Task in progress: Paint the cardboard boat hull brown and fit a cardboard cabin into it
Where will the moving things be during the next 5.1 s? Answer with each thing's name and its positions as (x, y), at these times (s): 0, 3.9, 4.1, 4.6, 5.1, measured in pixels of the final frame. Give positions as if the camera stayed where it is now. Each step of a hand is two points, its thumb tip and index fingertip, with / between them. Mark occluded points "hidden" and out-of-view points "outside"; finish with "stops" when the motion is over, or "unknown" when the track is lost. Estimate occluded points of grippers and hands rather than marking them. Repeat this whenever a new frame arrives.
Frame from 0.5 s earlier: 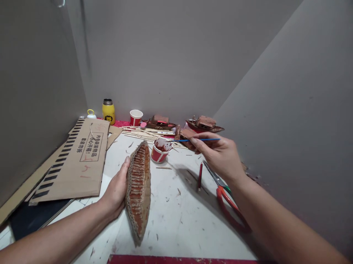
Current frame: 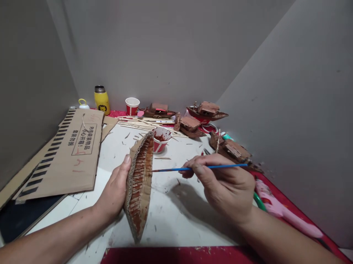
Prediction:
blue paintbrush: (199, 168) (197, 175) (197, 175) (199, 184) (197, 190)
right hand: (190, 168)/(189, 169) (196, 171)/(190, 174) (194, 174)/(189, 174) (191, 186)/(187, 184) (190, 192)/(182, 192)

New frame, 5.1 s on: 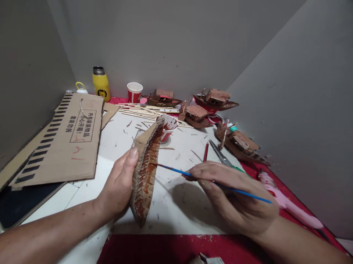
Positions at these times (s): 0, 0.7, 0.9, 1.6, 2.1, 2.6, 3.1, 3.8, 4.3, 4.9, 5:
cardboard boat hull: (145, 173) (144, 171) (145, 172) (143, 168) (144, 167) (143, 180) (142, 197) (141, 192) (141, 188) (143, 194) (143, 194)
blue paintbrush: (210, 182) (205, 195) (217, 184) (193, 204) (195, 199) (225, 178) (205, 180) (230, 150) (232, 151) (224, 148) (225, 143)
left hand: (138, 149)/(150, 146) (132, 149)/(147, 146) (135, 148)/(148, 146) (131, 147)/(145, 145) (132, 146)/(146, 146) (136, 144)/(151, 149) (147, 157)/(168, 181) (147, 157)/(167, 178) (141, 155)/(163, 176) (149, 160)/(168, 184) (149, 160)/(167, 185)
right hand: (198, 183)/(193, 183) (200, 193)/(191, 198) (202, 184)/(195, 184) (191, 202)/(181, 209) (193, 196)/(184, 200) (212, 178)/(211, 175) (200, 181)/(196, 182) (219, 150)/(213, 151) (227, 153)/(224, 150) (218, 145)/(208, 155) (221, 140)/(213, 153)

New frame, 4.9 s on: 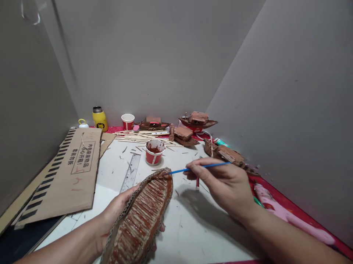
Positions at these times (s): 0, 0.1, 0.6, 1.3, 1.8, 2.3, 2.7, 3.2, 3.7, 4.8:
cardboard boat hull: (139, 220) (139, 221) (141, 224) (142, 229) (141, 226) (140, 222) (141, 221) (141, 220) (139, 215) (140, 222)
blue paintbrush: (197, 168) (197, 163) (192, 168) (187, 176) (197, 166) (167, 139) (166, 136) (166, 137) (178, 142) (184, 169)
left hand: (144, 184)/(162, 207) (144, 184)/(161, 209) (145, 189)/(165, 213) (150, 193)/(168, 212) (146, 188)/(165, 213) (141, 182)/(162, 210) (140, 183)/(161, 205) (142, 186)/(161, 205) (137, 180)/(157, 194) (143, 188)/(164, 202)
right hand: (191, 166)/(188, 175) (193, 161)/(191, 173) (190, 163)/(186, 169) (186, 170)/(182, 175) (195, 162)/(191, 168) (164, 136)/(166, 142) (164, 133)/(162, 138) (163, 134)/(164, 138) (176, 140)/(179, 141) (182, 165)/(182, 171)

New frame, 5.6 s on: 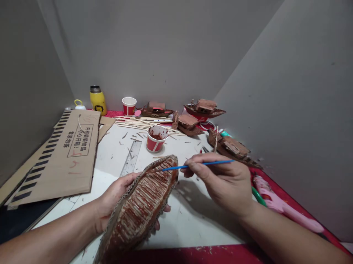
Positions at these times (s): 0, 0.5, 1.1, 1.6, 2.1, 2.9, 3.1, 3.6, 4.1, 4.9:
cardboard boat hull: (139, 208) (136, 199) (146, 211) (133, 227) (121, 225) (100, 202) (98, 199) (95, 202) (99, 194) (104, 210)
blue paintbrush: (193, 166) (218, 174) hidden hidden hidden (160, 129) (165, 125) (179, 126) (227, 158) hidden
left hand: (145, 176)/(166, 192) (139, 170)/(161, 185) (139, 176)/(157, 183) (122, 189)/(158, 196) (104, 188)/(144, 200) (89, 176)/(114, 180) (89, 173)/(113, 176) (86, 179)/(110, 178) (81, 163)/(116, 168) (81, 177)/(126, 190)
right hand: (190, 163)/(188, 164) (207, 171)/(204, 172) unknown

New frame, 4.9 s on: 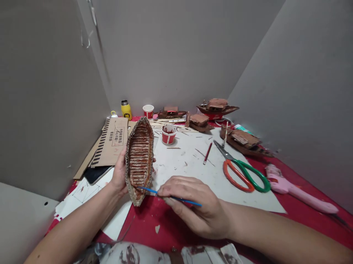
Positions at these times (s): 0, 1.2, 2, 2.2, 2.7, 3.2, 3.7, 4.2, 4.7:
cardboard boat hull: (140, 161) (140, 162) (138, 162) (139, 163) (137, 164) (137, 163) (129, 159) (130, 161) (138, 166)
blue paintbrush: (167, 195) (162, 198) (167, 195) (163, 208) (173, 186) (167, 210) (173, 219) (198, 143) (174, 123)
left hand: (129, 147)/(149, 152) (129, 149)/(149, 154) (126, 148)/(145, 152) (127, 148)/(147, 154) (126, 148)/(144, 152) (124, 149)/(144, 152) (116, 145)/(136, 146) (120, 145)/(137, 147) (129, 149)/(145, 155)
right hand: (169, 201)/(158, 198) (169, 210)/(152, 202) (173, 206)/(154, 197) (169, 216)/(151, 209) (177, 193)/(162, 188) (172, 215)/(154, 213) (175, 225)/(156, 223) (193, 147)/(187, 142) (171, 124)/(170, 127)

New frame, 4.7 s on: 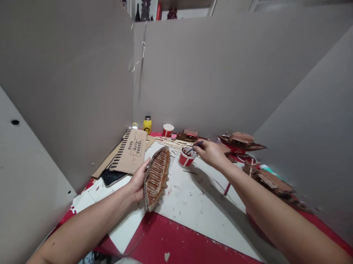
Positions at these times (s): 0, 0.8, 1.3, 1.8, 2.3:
cardboard boat hull: (157, 178) (153, 174) (153, 168) (152, 168) (156, 169)
blue paintbrush: (196, 146) (212, 147) (211, 210) (204, 234) (202, 234)
left hand: (150, 160)/(165, 169) (149, 159)/(160, 159) (143, 156)/(159, 156) (137, 161)/(156, 157) (144, 161)/(162, 162)
right hand: (193, 146)/(192, 148) (213, 147)/(210, 148) (210, 213)/(206, 207) (204, 237)/(193, 230) (205, 243)/(192, 232)

